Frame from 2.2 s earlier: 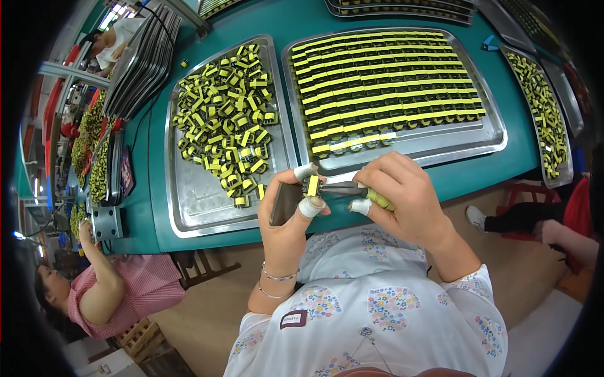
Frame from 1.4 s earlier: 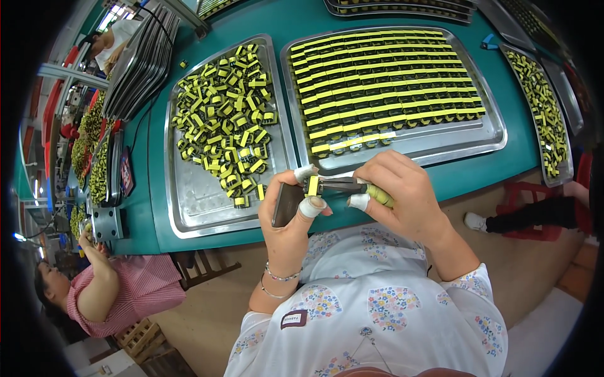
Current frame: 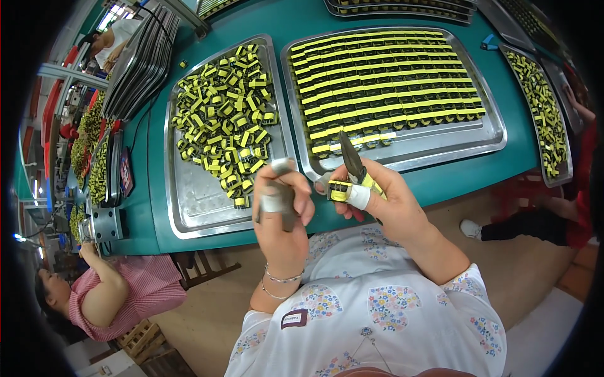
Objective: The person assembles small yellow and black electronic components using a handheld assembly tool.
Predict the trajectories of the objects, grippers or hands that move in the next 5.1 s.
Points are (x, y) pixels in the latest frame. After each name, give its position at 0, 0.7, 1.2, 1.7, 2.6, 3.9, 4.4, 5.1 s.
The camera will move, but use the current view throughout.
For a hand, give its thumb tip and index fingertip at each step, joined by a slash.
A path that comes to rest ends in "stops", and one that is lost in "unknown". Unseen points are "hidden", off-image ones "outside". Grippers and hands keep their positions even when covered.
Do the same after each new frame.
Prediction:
pliers with yellow-taped handle: (358, 170) (355, 203) (360, 196) (360, 203) (330, 199) (321, 233) (331, 237) (422, 138)
dark square metal plate: (281, 205) (304, 202) (315, 201) (314, 202) (312, 204) (313, 193) (324, 198) hidden
yellow and black component: (339, 191) (327, 198) (330, 200) (331, 203) (317, 205) hidden hidden hidden
left hand: (262, 192)/(284, 161) (239, 212)/(290, 128) (256, 226)/(303, 129) unknown
right hand: (346, 194)/(335, 183) (344, 211)/(331, 184) (353, 209)/(337, 187) (357, 213)/(340, 193) (329, 215)/(325, 195) (335, 222)/(328, 217) (342, 225)/(334, 219) (428, 148)/(424, 126)

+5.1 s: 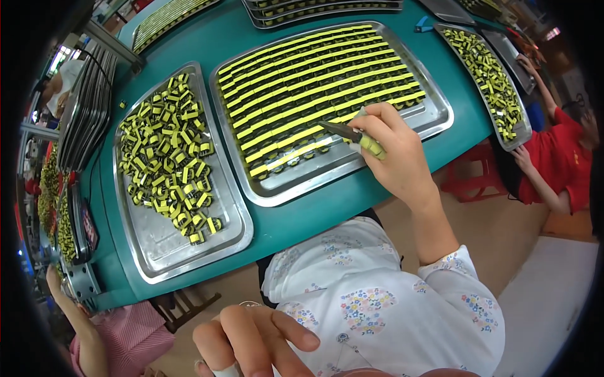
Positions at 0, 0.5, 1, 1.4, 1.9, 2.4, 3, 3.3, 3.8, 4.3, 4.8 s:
pliers with yellow-taped handle: (357, 138) (338, 141) (362, 150) (337, 178) (369, 132) (387, 102) (312, 231) (317, 225) (384, 165) (391, 129) (313, 186)
dark square metal plate: hidden hidden (168, 276) (207, 245) (199, 245) (247, 234) (248, 224) (266, 212) (262, 182) (237, 191) (235, 212)
yellow and black component: (214, 224) (214, 224) (214, 224) (214, 230) (208, 230) (253, 212) (249, 196) (275, 176) (258, 148) (254, 166) (253, 189)
left hand: (212, 370)/(220, 364) (210, 372)/outside (177, 263)/(175, 253) (213, 242)/(204, 221) (206, 238)/(205, 214) (238, 217)/(259, 189) (230, 195)/(253, 170) (248, 174)/(278, 156) (239, 148)/(269, 129) (245, 181)/(250, 149) (261, 205)/(248, 172)
right hand: (366, 146)/(357, 125) (346, 148)/(339, 131) (358, 159)/(353, 138) (321, 194)/(323, 170) (355, 150)/(347, 149) (387, 115)/(361, 121) (307, 251)/(305, 230) (313, 248)/(311, 224) (357, 187)/(343, 155) (360, 149)/(366, 130) (310, 205)/(308, 175)

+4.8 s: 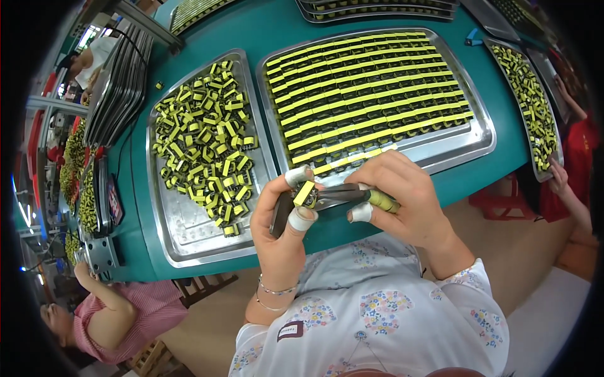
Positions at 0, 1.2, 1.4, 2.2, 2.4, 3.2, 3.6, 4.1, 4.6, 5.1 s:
pliers with yellow-taped handle: (361, 195) (357, 193) (357, 192) (350, 179) (366, 182) (343, 220) (347, 222) (343, 223) (363, 257) (418, 149)
dark square metal plate: (281, 213) (285, 219) (286, 218) (301, 230) (274, 211) (294, 226) (298, 223) (304, 220) (247, 227) (216, 230)
yellow and black component: (305, 194) (310, 197) (311, 196) (324, 204) (339, 202) (312, 222) (316, 225) (315, 223) (343, 240) hidden
left hand: (310, 212)/(298, 173) (324, 208)/(297, 185) (325, 207)/(299, 185) (307, 202)/(316, 167) (230, 197)/(267, 161) (240, 260)/(263, 146) unknown
right hand: (355, 213)/(357, 184) (366, 202)/(358, 182) (367, 203)/(361, 185) (337, 208)/(319, 190) (340, 214)/(335, 180) (335, 229)/(316, 208) (342, 230)/(321, 217) (342, 228)/(319, 215) (356, 236)/(344, 228) (425, 159)/(420, 138)

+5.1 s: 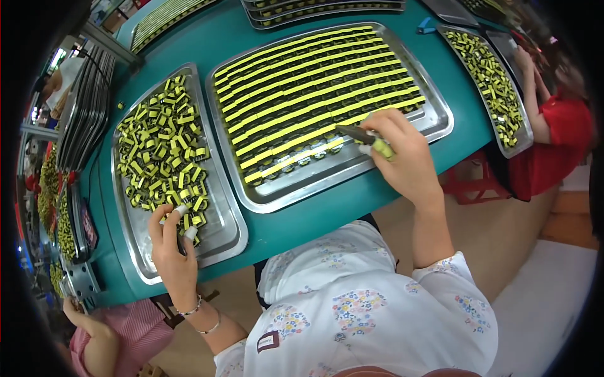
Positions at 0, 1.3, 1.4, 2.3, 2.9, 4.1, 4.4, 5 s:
pliers with yellow-taped handle: (368, 139) (391, 145) (393, 149) (339, 172) (335, 176) (306, 207) (307, 207) (311, 204)
dark square metal plate: (181, 243) (231, 224) (232, 224) (284, 222) (281, 216) (240, 233) (244, 236) (248, 236)
yellow and black component: hidden (250, 206) (251, 206) (293, 202) (292, 198) (260, 211) (262, 212) (266, 211)
left hand: (183, 239)/(181, 213) (259, 216)/(246, 184) (259, 217)/(247, 182) (289, 215)/(291, 187) (291, 212)/(291, 184) (261, 222)/(262, 194) (267, 222)/(263, 195) (267, 221)/(265, 195)
right hand: (377, 148)/(368, 128) (374, 150)/(378, 139) (375, 153)/(379, 144) (352, 181)/(338, 157) (348, 183)/(334, 160) (322, 216)/(306, 198) (322, 215)/(308, 199) (315, 213)/(314, 195)

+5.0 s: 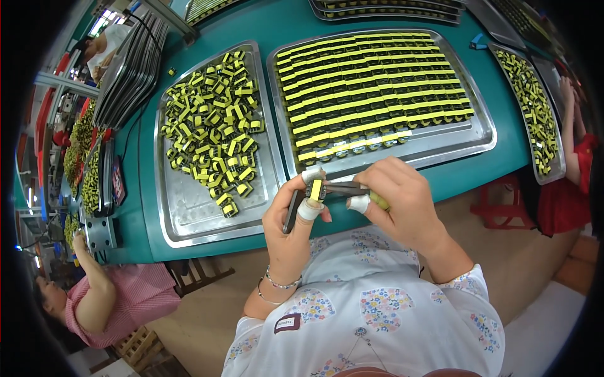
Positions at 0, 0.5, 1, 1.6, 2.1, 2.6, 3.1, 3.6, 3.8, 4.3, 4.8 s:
pliers with yellow-taped handle: (359, 191) (358, 190) (358, 177) (364, 193) (355, 212) (356, 216) (353, 212) (359, 208) (358, 207) (356, 216) (357, 212)
dark square metal plate: (293, 211) (294, 212) (300, 215) (281, 202) (296, 208) (303, 209) (309, 209) (315, 208) (313, 206) (310, 217) (308, 213)
yellow and black component: (316, 189) (315, 189) (329, 195) (328, 200) (320, 207) (323, 211) (324, 208) (326, 209) (324, 208) (321, 216) (320, 210)
left hand: (317, 199)/(316, 175) (316, 196)/(309, 172) (311, 188)/(314, 163) (229, 201)/(272, 155) (237, 211)/(289, 139) (255, 218)/(301, 137) unknown
right hand: (361, 202)/(364, 183) (358, 199)/(363, 182) (344, 197)/(325, 182) (332, 215)/(330, 184) (336, 216)/(321, 195) (343, 218)/(325, 200) (344, 214)/(326, 198) (345, 216)/(332, 199) (345, 215)/(332, 199) (338, 223)/(326, 207) (336, 217)/(323, 204)

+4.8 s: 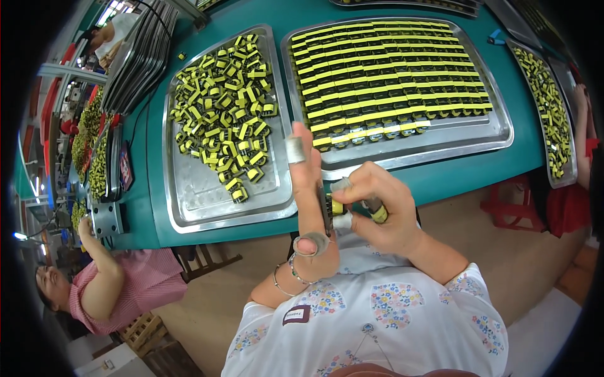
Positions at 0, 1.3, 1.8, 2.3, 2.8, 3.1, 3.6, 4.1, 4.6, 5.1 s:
pliers with yellow-taped handle: (374, 208) (389, 216) (386, 222) (445, 226) (467, 138) (437, 129) (477, 136) (355, 223) (337, 227) (358, 227)
dark square metal plate: (326, 209) hidden hidden hidden (209, 209) (205, 226) (223, 214) (238, 206) (256, 197) (279, 186)
yellow and black component: (335, 205) hidden hidden (421, 212) (452, 131) hidden hidden hidden hidden hidden
yellow and black component: (239, 194) (239, 194) (239, 194) (239, 194) (239, 194) (239, 194) (239, 194) (251, 189) (267, 182) (286, 174)
left hand: (301, 258)/(284, 127) (349, 192)/(353, 142) (360, 188)/(365, 154) (334, 184)/(346, 150) (217, 192)/(208, 176) (211, 210)/(201, 190) (224, 209)/(218, 190) (245, 208)/(247, 198) (255, 202)/(251, 191) (304, 188)/(291, 156)
right hand: (352, 212)/(339, 199) (380, 206)/(359, 197) (373, 211)/(357, 203) (423, 214)/(424, 199) (467, 146)/(464, 124) (444, 142)/(438, 120) (462, 126)/(470, 107) (341, 237)/(350, 211) (320, 257)/(326, 222) (338, 259)/(345, 222)

